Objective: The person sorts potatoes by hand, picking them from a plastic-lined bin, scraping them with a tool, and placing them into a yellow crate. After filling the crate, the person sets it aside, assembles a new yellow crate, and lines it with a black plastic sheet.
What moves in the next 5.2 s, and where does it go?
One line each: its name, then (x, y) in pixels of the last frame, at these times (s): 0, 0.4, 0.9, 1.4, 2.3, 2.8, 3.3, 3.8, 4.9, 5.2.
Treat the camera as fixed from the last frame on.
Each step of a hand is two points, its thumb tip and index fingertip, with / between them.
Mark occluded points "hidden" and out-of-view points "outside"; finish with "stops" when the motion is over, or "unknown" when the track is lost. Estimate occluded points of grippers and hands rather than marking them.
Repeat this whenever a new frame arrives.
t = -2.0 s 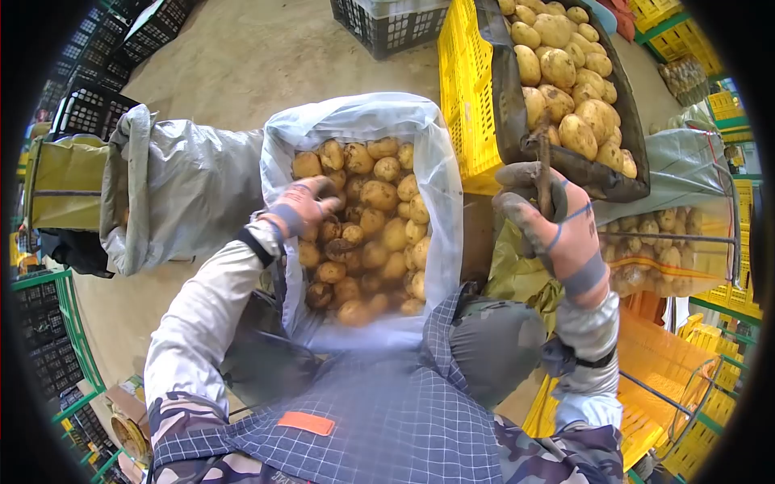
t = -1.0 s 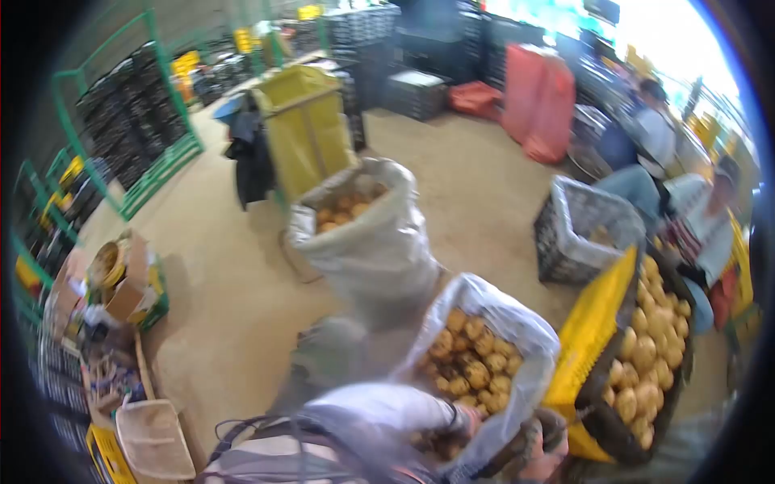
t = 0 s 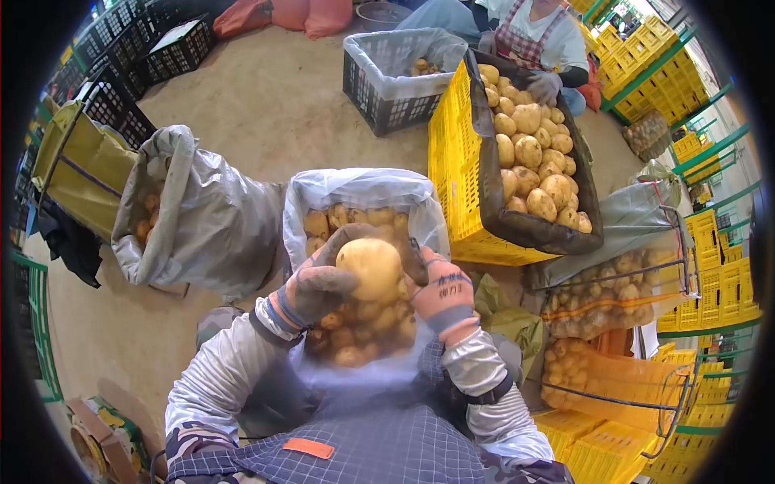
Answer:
wooden-handled scraping knife: (415, 258) (427, 257) (416, 273) hidden hidden (431, 255) hidden hidden hidden hidden
round pale potato: (369, 269) (367, 266) (367, 261) (440, 258) (293, 257) (219, 245) (335, 301) (332, 276) hidden hidden
left hand: (349, 279)/(373, 233) (350, 282)/(373, 235) (359, 282)/(370, 233) (391, 287)/(398, 250) (293, 257)/(288, 214) (189, 244)/(225, 221) (327, 290)/(347, 280) (310, 266)/(333, 245) (400, 347)/(403, 335) (403, 291)/(420, 295)
right hand: (409, 273)/(424, 252) (413, 273)/(418, 256) (405, 289)/(416, 257) (440, 285)/(450, 240) (428, 269)/(428, 267) (403, 269)/(401, 269) (380, 292)/(392, 269) (379, 299)/(372, 257) (530, 346)/(524, 344) (552, 294)/(551, 278)

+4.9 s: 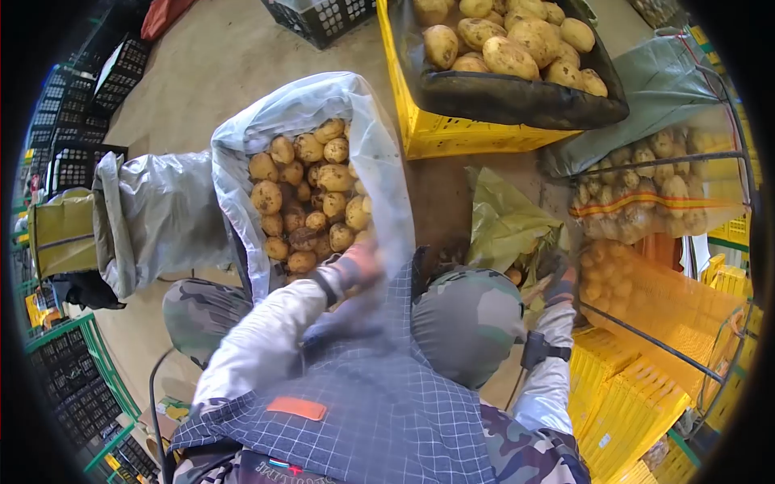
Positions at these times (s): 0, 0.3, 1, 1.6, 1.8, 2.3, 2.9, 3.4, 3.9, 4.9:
wooden-handled scraping knife: hidden hidden (352, 257) (269, 226) (273, 216) (372, 249) hidden hidden hidden (617, 128)
oval potato with a dark spot: hidden (299, 262) (236, 245) (222, 240) (221, 244) (238, 248) (236, 253) (243, 261) (448, 177) hidden
left hand: (380, 278)/(385, 262) (267, 241)/(314, 233) (210, 234)/(242, 233) (221, 289)/(194, 203) (230, 293)/(220, 207) (255, 278)/(230, 211) (242, 299)/(221, 213) (259, 286)/(240, 227) (216, 266)/(245, 257) (292, 246)/(297, 229)
right hand: (555, 255)/(548, 251) (521, 202)/(519, 171) (287, 242)/(267, 212) (234, 265)/(243, 204) (244, 261)/(247, 211) (300, 257)/(279, 225) (268, 277)/(259, 213) (257, 234)/(276, 199) (441, 195)/(473, 130) (582, 124)/(589, 122)

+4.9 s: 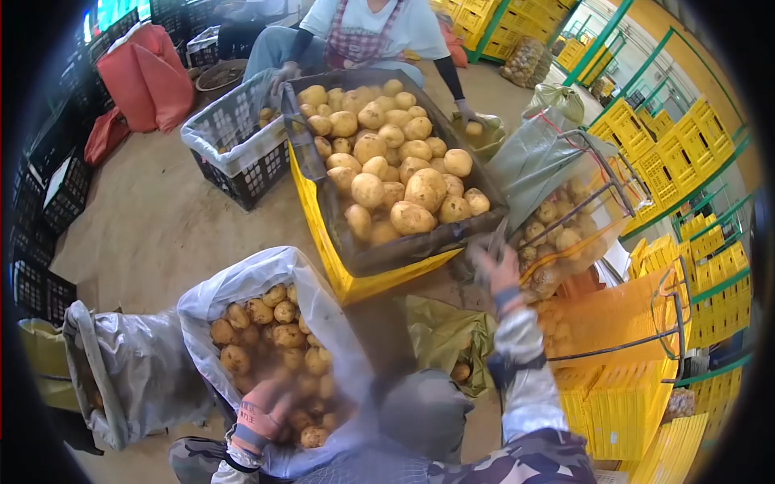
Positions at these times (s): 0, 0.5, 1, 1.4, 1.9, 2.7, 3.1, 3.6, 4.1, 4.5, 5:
small round potato: (458, 162) (458, 162) (458, 162) (458, 162) (458, 162) (458, 162) (458, 162) (467, 148) (478, 133) (449, 158) (446, 156)
left hand: (288, 399)/(286, 386) (322, 405)/(317, 392) (386, 225)/(382, 179) (375, 144)/(367, 107) (369, 189)/(371, 170) (373, 184)/(370, 161) (374, 177)/(371, 158) (371, 182)/(363, 163) stops
right hand: (471, 250)/(477, 242) (423, 339)/(420, 326) (468, 226)/(471, 208) (447, 173)/(449, 167) (443, 184)/(445, 179) (437, 187)/(441, 179) (424, 189)/(413, 170) (437, 165)/(439, 137) (477, 130)/(487, 123) (444, 164)/(458, 152) (457, 160)/(450, 158)

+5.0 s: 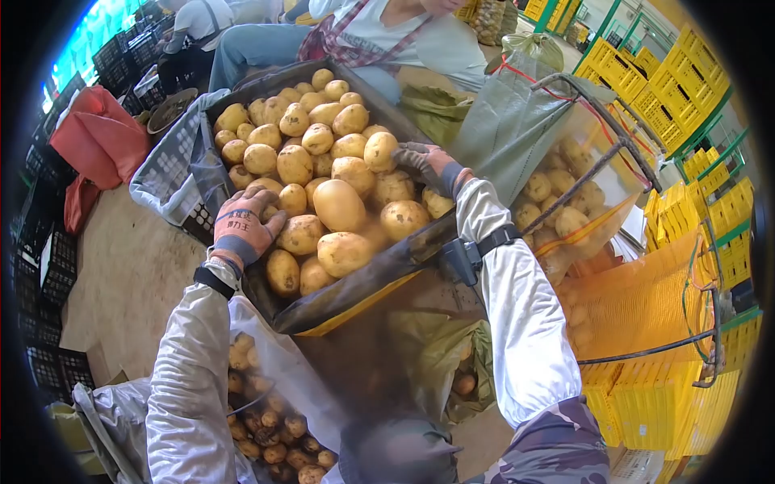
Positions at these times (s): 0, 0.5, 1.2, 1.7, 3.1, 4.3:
large blemished potato: (394, 189) (394, 167) (379, 385) outside hidden hidden
left hand: (282, 216)/(273, 199) (279, 218)/(270, 204) (327, 403)/(341, 316) outside (208, 408)/(197, 395) (217, 380)/(245, 371)
right hand: (390, 153)/(389, 149) (388, 182)/(412, 145) (376, 403)/(414, 340) outside (349, 242)/(350, 226) (354, 243)/(358, 222)

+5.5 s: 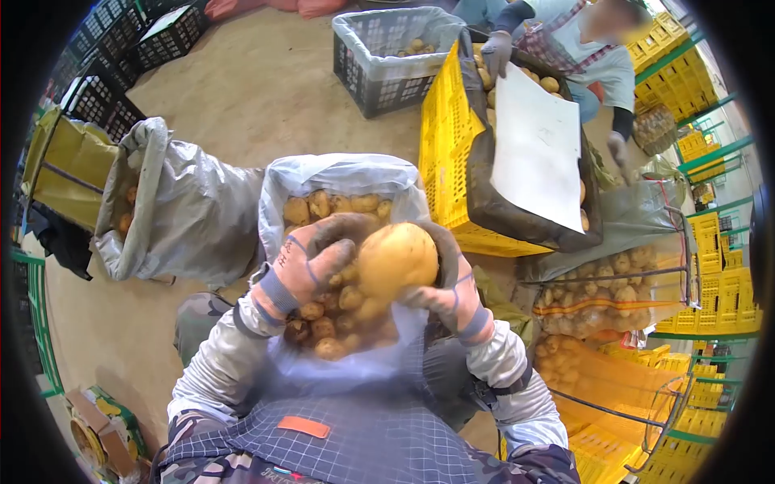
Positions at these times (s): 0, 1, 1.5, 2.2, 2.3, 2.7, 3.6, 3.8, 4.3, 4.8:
black plastic crate liner: (527, 227) (526, 226) (548, 212) (533, 234) (538, 230) (542, 226) (549, 177) stops
left hand: (347, 249)/(365, 227) (451, 242)/(452, 234) (495, 197)/(488, 200) (516, 213)/(519, 226) (550, 195)/(555, 205) (566, 272)/(567, 295) (387, 280)/(386, 284) (372, 293)/(378, 282) (368, 297)/(360, 293) (349, 343)/(347, 331)
right hand: (406, 292)/(413, 225) (586, 245)/(584, 240) (605, 261)/(592, 251) (577, 291)/(573, 287) (574, 290)/(573, 285) (581, 292)/(573, 299) (644, 69)/(635, 70) (619, 49)/(614, 53) unknown

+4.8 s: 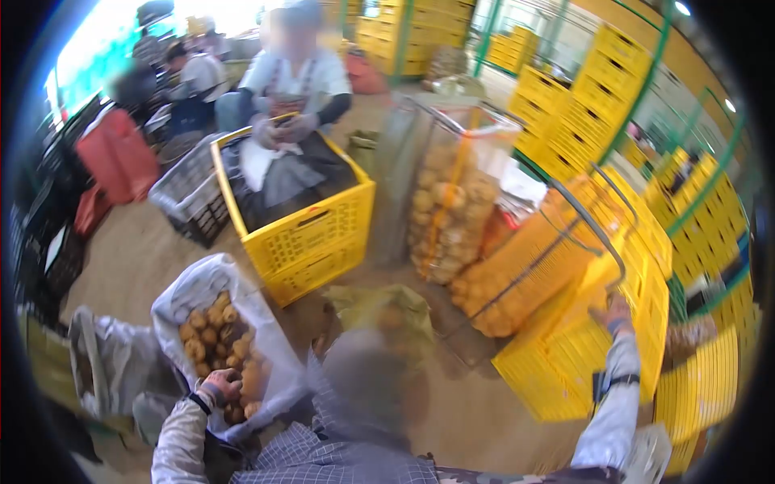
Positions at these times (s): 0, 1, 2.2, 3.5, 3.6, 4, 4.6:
collapsible yellow crate: (612, 333) (623, 315) hidden (149, 253) (148, 269) (147, 333) (154, 323)
left hand: (240, 384)/(239, 379) (241, 377)/(242, 376) (241, 396)/(237, 394) (150, 380)/(148, 371) (140, 380)/(136, 370) (137, 376)/(130, 364) (146, 388)/(141, 391)
right hand: (592, 313)/(610, 295) (603, 339)/(618, 320) (319, 334)/(326, 307) (127, 197)/(145, 135) (125, 226)/(140, 173) (149, 293)/(161, 268) (205, 320)/(204, 313)

